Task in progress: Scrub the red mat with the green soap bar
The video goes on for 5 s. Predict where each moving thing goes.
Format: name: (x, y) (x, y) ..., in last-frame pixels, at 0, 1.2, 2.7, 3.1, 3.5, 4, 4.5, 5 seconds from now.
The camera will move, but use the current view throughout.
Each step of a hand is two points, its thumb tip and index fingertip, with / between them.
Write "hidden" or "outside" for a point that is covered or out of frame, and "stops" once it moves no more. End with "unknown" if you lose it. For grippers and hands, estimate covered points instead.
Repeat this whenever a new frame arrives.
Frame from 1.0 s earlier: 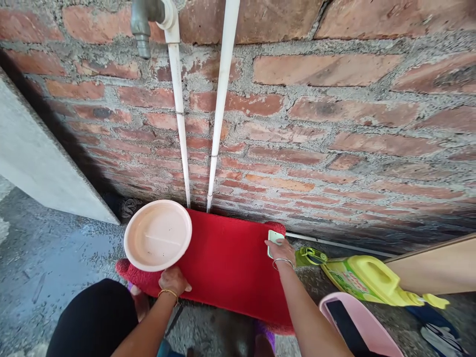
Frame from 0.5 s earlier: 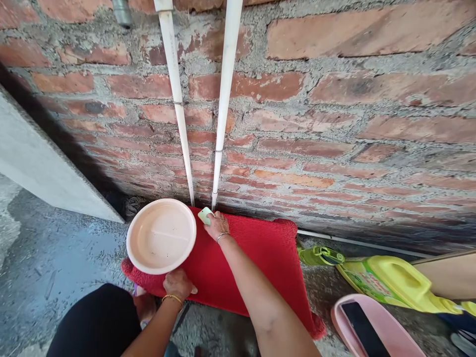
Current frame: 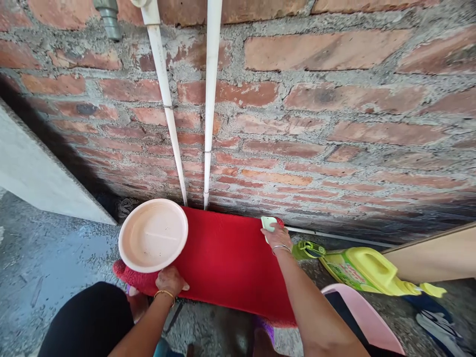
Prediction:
pale green soap bar: (269, 227) (262, 233) hidden (240, 267) (209, 266) (202, 279) (209, 284) (185, 257)
left hand: (184, 290)/(177, 277) (183, 290)/(176, 277) (184, 291)/(177, 277) (184, 291)/(176, 278) (184, 291)/(175, 276) (173, 288)/(173, 276) (156, 281)/(159, 276) (167, 279)/(164, 272)
right hand: (262, 228)/(269, 225) (258, 238)/(262, 230) unknown

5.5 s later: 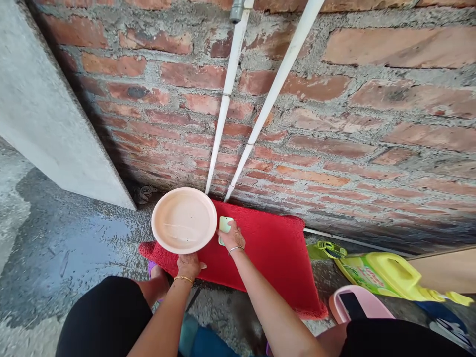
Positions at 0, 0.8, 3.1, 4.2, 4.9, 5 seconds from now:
pale green soap bar: (225, 228) (259, 243) hidden (314, 265) (308, 266) (284, 250)
left hand: (203, 267)/(193, 251) (207, 266)/(204, 247) (219, 260)/(216, 244) (219, 260)/(217, 244) (222, 257)/(218, 243) (222, 257)/(219, 243)
right hand: (218, 229)/(226, 224) (253, 247)/(260, 242) unknown

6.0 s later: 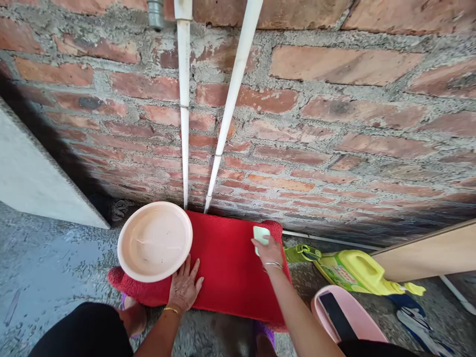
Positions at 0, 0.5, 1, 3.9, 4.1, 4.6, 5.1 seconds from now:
pale green soap bar: (261, 238) (217, 217) hidden (238, 301) (288, 310) (272, 354) (311, 351)
right hand: (253, 239)/(262, 238) (217, 226)/(218, 219) unknown

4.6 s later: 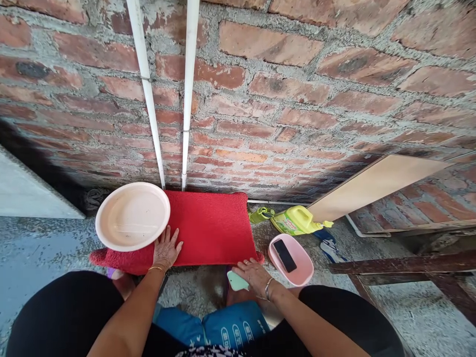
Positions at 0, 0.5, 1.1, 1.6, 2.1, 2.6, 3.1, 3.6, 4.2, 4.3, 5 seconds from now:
pale green soap bar: (237, 281) (263, 272) (171, 256) (177, 248) (193, 244) (181, 241) (244, 244) (194, 232) (256, 236) (243, 231) (225, 225)
left hand: (179, 242)/(176, 229) (179, 241)/(176, 229) (161, 244)/(166, 232) (150, 247)/(152, 245) (149, 247)/(151, 247) (161, 246)/(168, 235) (177, 240)/(176, 228) stops
right hand: (251, 285)/(232, 268) (264, 272)/(254, 261) (173, 270)/(172, 246) (170, 252)/(179, 236) (185, 246)/(195, 235) (175, 246)/(182, 235) (236, 242)/(244, 238) (194, 240)/(195, 229) (247, 236)/(255, 233) (236, 234)/(244, 228) (223, 233)/(227, 224)

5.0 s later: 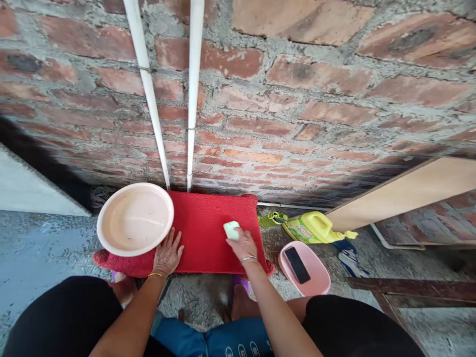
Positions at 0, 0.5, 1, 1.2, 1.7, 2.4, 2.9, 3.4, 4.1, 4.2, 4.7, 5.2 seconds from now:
pale green soap bar: (232, 231) (191, 219) (230, 220) (236, 221) (178, 208) (195, 203) (232, 205) (181, 197) (250, 202) (226, 201) (194, 209) (259, 217)
right hand: (229, 240)/(234, 230) (188, 228)/(192, 218) (223, 224)/(230, 218) (229, 222)/(238, 219) (174, 218)/(177, 211) (190, 211)/(195, 204) (226, 210)/(232, 206) (177, 205)/(180, 198) (239, 203)/(248, 201) (219, 205)/(226, 201) (191, 218)/(195, 210) (250, 218)/(257, 217)

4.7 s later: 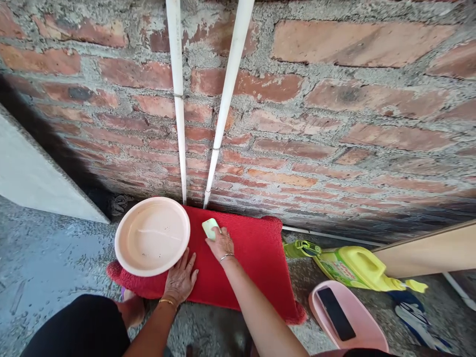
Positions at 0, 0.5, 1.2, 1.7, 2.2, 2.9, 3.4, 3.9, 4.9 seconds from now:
pale green soap bar: (210, 229) (286, 247) (271, 249) (274, 261) (246, 260) (263, 278) (242, 287) (248, 293) (189, 270)
left hand: (193, 268)/(194, 253) (193, 268)/(194, 253) (194, 269)/(194, 254) (194, 269)/(194, 254) (194, 269)/(194, 254) (193, 269)/(194, 254) (193, 269)/(194, 254) (193, 269)/(193, 254) (173, 274)/(179, 266)
right hand: (207, 239)/(211, 230) (274, 247)/(283, 247) (262, 254)/(268, 250) (267, 266)/(273, 262) (241, 270)/(244, 262) (258, 287)/(262, 281) (238, 300)/(239, 289) (245, 307)/(248, 298) (182, 283)/(188, 278)

